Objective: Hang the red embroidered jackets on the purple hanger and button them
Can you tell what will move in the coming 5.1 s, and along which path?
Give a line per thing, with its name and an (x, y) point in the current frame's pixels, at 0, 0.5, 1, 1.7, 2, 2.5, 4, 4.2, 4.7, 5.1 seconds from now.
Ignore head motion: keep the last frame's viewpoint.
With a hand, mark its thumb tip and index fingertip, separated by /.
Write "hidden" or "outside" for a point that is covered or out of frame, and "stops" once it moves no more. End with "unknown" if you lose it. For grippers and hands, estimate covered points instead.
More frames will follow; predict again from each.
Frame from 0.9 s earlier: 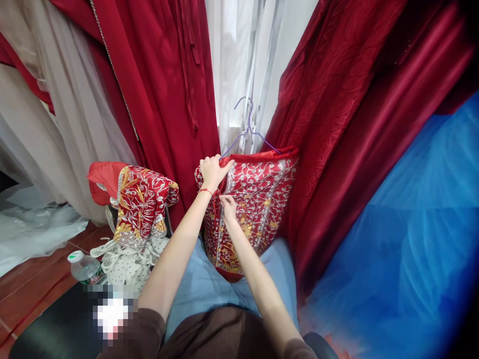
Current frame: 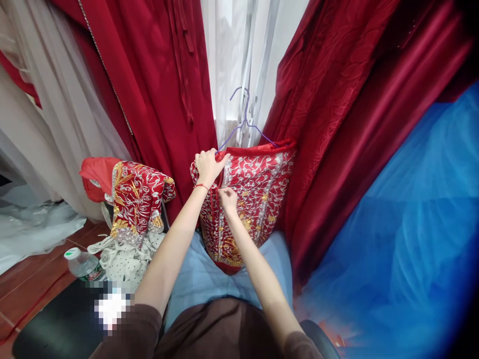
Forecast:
left hand: (228, 153)/(217, 157) (228, 154)/(217, 157) (208, 177)/(216, 165) (225, 168)/(221, 170) (223, 166)/(220, 157) (245, 173)/(247, 166) (219, 194)/(216, 196) (220, 193)/(218, 196) (220, 194)/(217, 197) (214, 173)/(207, 166)
right hand: (219, 190)/(219, 192) (218, 191)/(218, 191) (219, 192)/(220, 194) (216, 194)/(218, 196) (216, 194)/(217, 195) (214, 193)/(215, 193) (218, 168)/(223, 173) (219, 161)/(224, 164) (220, 161)/(223, 163) (221, 204)/(222, 205)

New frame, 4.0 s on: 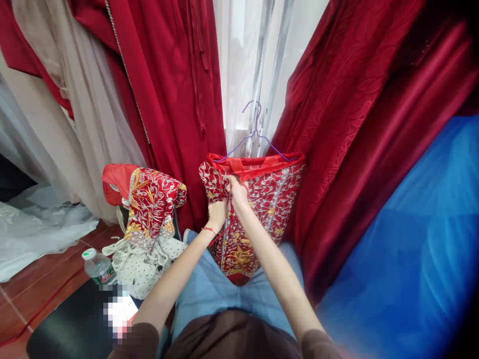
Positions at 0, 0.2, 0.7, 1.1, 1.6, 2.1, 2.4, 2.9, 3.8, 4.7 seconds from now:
left hand: (229, 201)/(226, 203) (230, 200)/(228, 203) (230, 201)/(227, 204) (225, 180)/(218, 173) (222, 173)/(223, 175) (230, 177)/(229, 176) (231, 178)/(229, 177) (231, 208)/(228, 209) (235, 215)/(234, 214) (210, 166)/(226, 174)
right hand: (229, 176)/(235, 181) (231, 169)/(236, 172) (232, 169)/(235, 171) (231, 211)/(232, 212) (232, 197)/(233, 195) (230, 187)/(232, 180) (231, 181)/(227, 179) (246, 209)/(243, 216) (229, 228)/(225, 234) (231, 230)/(241, 243)

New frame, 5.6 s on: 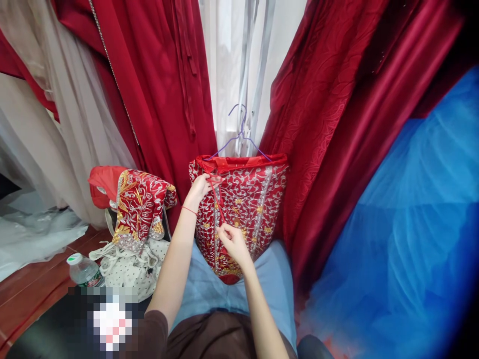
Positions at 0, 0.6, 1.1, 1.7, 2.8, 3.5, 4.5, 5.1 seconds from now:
left hand: (212, 175)/(212, 175) (201, 162)/(206, 179) (197, 186)/(208, 189) (216, 174)/(214, 173) (213, 171)/(212, 169) (204, 171)/(208, 172) (215, 178)/(216, 176) (212, 161)/(209, 165)
right hand: (218, 228)/(225, 240) (221, 226)/(230, 237) (234, 214)/(238, 225) (217, 180)/(218, 175) (231, 169)/(231, 179) (230, 163)/(226, 171) (213, 171)/(210, 169) (222, 163)/(222, 162)

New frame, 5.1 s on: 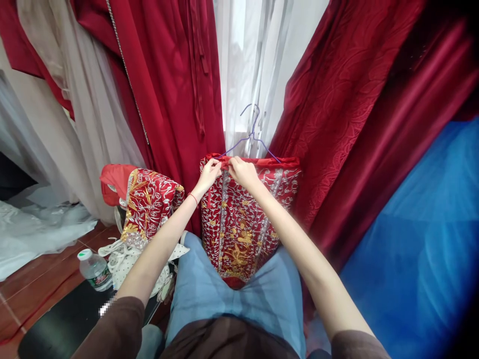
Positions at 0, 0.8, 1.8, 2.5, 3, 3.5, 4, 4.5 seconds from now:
red embroidered skirt with waist ties: (244, 217) (245, 216) (244, 219) (244, 217) (245, 216) (244, 209) (241, 212) (241, 208)
left hand: (222, 162)/(218, 166) (206, 162)/(205, 162) (202, 166)/(201, 167) (212, 163)/(217, 157) (210, 156)/(206, 154) (205, 146)/(209, 148) (201, 152)/(200, 153) (206, 153)/(206, 151)
right hand: (231, 165)/(231, 163) (244, 159)/(242, 157) (247, 168)/(244, 168) (275, 167)/(279, 160) (291, 163)/(295, 164) (289, 154)/(289, 158) (285, 162)/(285, 159) (272, 159)/(280, 154)

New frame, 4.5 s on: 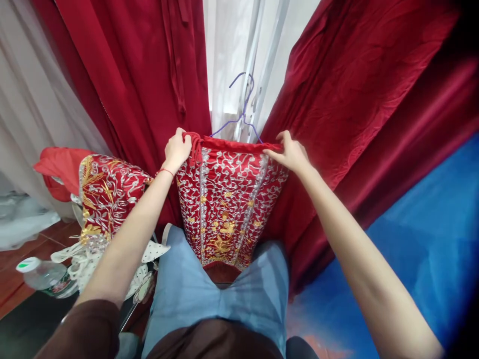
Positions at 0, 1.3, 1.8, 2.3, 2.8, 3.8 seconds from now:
red embroidered skirt with waist ties: (228, 203) (238, 189) (246, 163) (232, 186) (227, 201) (224, 201)
right hand: (265, 148)/(274, 142) (260, 149)/(270, 159) stops

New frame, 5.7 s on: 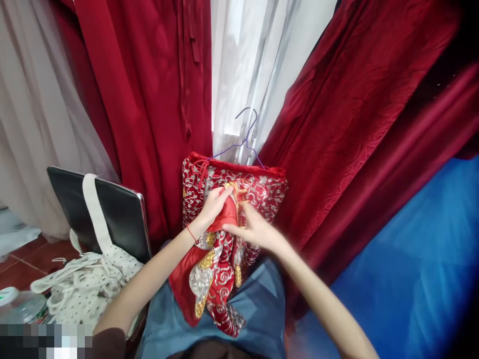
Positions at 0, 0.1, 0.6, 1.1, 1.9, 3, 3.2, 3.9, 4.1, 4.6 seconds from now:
red embroidered skirt with waist ties: (251, 199) (251, 199) (251, 199) (251, 199) (251, 199) (251, 234) (241, 231) (239, 236) stops
purple hanger: (245, 143) (245, 143) (245, 143) (245, 143) (245, 143) (245, 143) (245, 143) (257, 145) (254, 144) (252, 146)
red and gold embroidered jacket: (213, 259) (215, 258) (225, 256) (250, 242) (221, 241) (192, 224) (180, 211) (172, 220) (164, 210) (174, 220)
left hand: (234, 186)/(224, 197) (237, 188)/(226, 198) (215, 218)/(210, 218) unknown
right hand: (229, 219)/(235, 207) (228, 220)/(234, 215) (272, 194)/(278, 207) (272, 173)/(275, 185) (249, 196)/(253, 162) (227, 167)/(224, 160) (211, 169)/(207, 153) (222, 171)/(225, 183) (214, 175)/(218, 182) (211, 179)/(213, 178)

